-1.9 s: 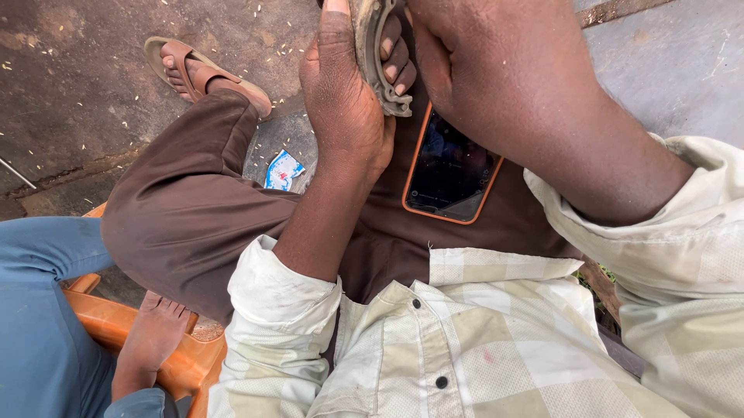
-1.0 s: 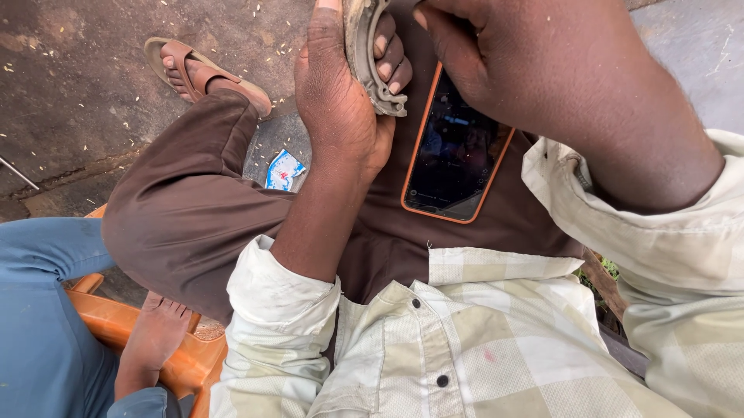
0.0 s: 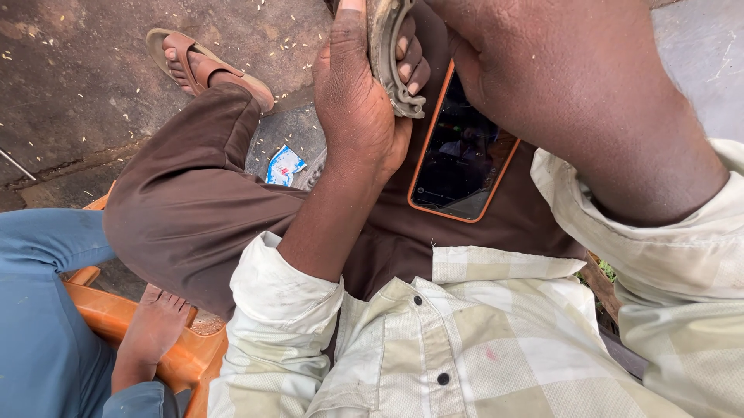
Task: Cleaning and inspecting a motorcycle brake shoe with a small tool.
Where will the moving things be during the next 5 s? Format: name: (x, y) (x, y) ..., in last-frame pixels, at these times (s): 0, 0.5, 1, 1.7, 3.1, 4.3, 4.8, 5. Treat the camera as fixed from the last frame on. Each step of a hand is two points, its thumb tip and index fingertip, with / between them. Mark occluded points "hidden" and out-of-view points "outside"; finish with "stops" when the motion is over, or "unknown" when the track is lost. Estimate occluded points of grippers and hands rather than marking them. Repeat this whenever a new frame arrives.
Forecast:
curved metal brake shoe: (382, 42) (374, 44) (375, 45) (365, 43) (375, 47) (378, 56) (388, 50) (393, 47)
left hand: outside/(397, 20) (337, 8)/(387, 20) (337, 13)/(384, 28) (330, 7)/(379, 27) (341, 9)/(390, 25) (345, 13)/(403, 38) (354, 22)/(396, 39) (354, 21)/(397, 35)
right hand: (473, 30)/(457, 19) outside/(488, 29) (432, 28)/(442, 35) (428, 43)/(421, 34) (443, 16)/(448, 22) (441, 14)/(434, 38) (469, 16)/(466, 37) (475, 12)/(472, 33)

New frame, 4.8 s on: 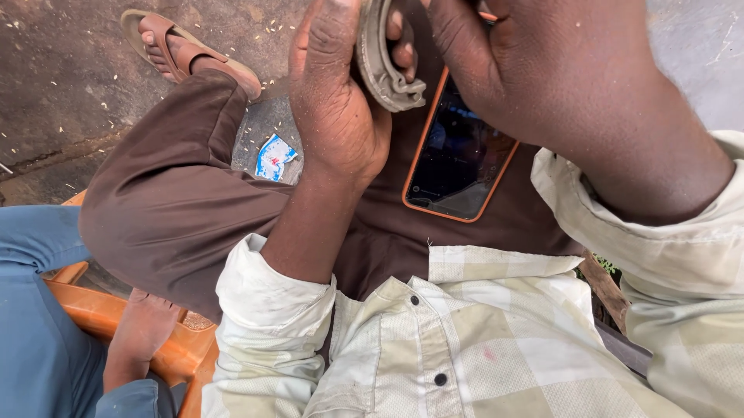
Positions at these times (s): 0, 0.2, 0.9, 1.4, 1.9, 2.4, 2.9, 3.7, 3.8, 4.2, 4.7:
curved metal brake shoe: (371, 37) (376, 33) (339, 28) (347, 32) (347, 30) (348, 29) (342, 25) (363, 40) (362, 41) (363, 50) (354, 23)
blue hacksaw blade: hidden hidden (366, 3) (361, 4) (364, 5) (354, 11) (360, 4) (367, 24) (367, 19) (363, 7) (356, 29)
left hand: (332, 7)/(380, 24) (332, 5)/(380, 20) outside/(352, 21) outside/(359, 22) (310, 4)/(354, 14) (316, 4)/(355, 16) (270, 4)/outside (336, 8)/(359, 9) (333, 4)/(360, 8) (325, 9)/(358, 9) (320, 22)/(357, 26)
right hand: outside/(455, 21) outside/(461, 16) (420, 25)/(406, 34) (389, 25)/(386, 29) (390, 39)/(377, 21) (394, 48)/(374, 18) (403, 45)/(389, 25) (414, 59)/(391, 18) (405, 64)/(385, 18) (395, 50)/(371, 5) (387, 61)/(366, 11)

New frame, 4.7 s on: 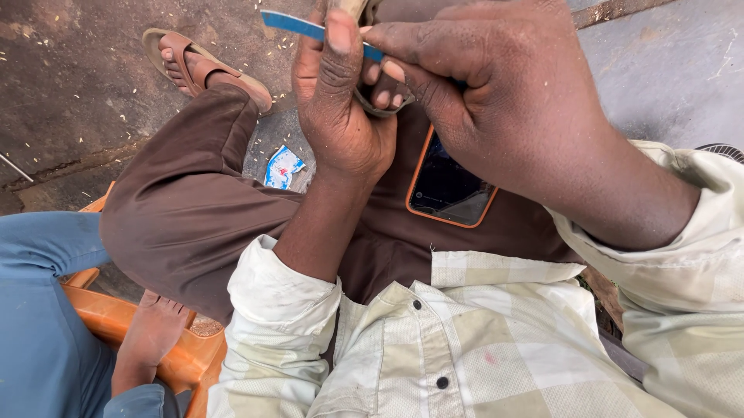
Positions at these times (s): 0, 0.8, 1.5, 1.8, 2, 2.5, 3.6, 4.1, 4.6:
curved metal brake shoe: (363, 42) (356, 34) (353, 50) (354, 50) (351, 34) (354, 49) (340, 53) (344, 48) (369, 81)
blue hacksaw blade: (365, 49) (352, 38) (351, 32) (353, 33) (353, 45) (356, 30) (358, 44) (365, 21) hidden
left hand: (331, 41)/(365, 44) (312, 47)/(356, 58) (304, 45)/(358, 57) (312, 44)/(359, 55) (312, 46)/(356, 51) (312, 38)/(361, 54) (250, 25)/(356, 14) (295, 27)/(355, 30) (347, 23)/(355, 31)
right hand: (394, 78)/(375, 33) (408, 75)/(383, 35) (407, 76)/(379, 23) (398, 81)/(380, 32) (405, 89)/(378, 43) (414, 72)/(390, 23) (407, 49)/(394, 49) (392, 60)/(381, 48) (408, 44)/(412, 50)

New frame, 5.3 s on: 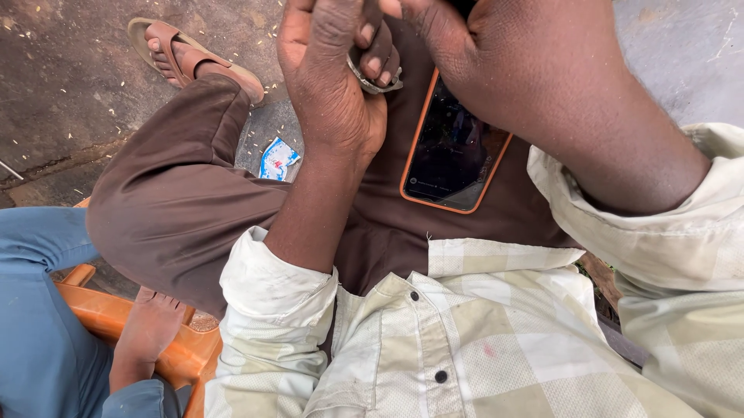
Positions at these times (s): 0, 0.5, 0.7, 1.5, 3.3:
curved metal brake shoe: (360, 70) (353, 15) (354, 14) (352, 13) (361, 9)
left hand: (334, 0)/(350, 15) (391, 23)/(376, 3) (394, 27)/(382, 8) (378, 27)/outside (383, 28)/outside
right hand: (410, 5)/(421, 9) (436, 12)/(446, 21) (432, 19)/(429, 22) (459, 8)/(448, 16) outside

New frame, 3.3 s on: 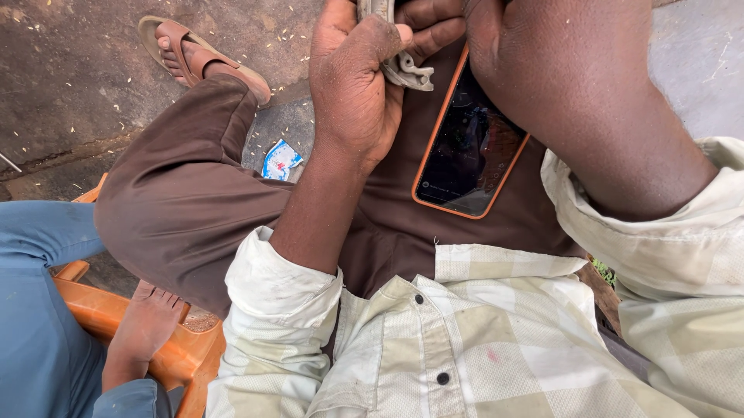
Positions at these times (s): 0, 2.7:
right hand: outside/(483, 2) outside/(488, 28)

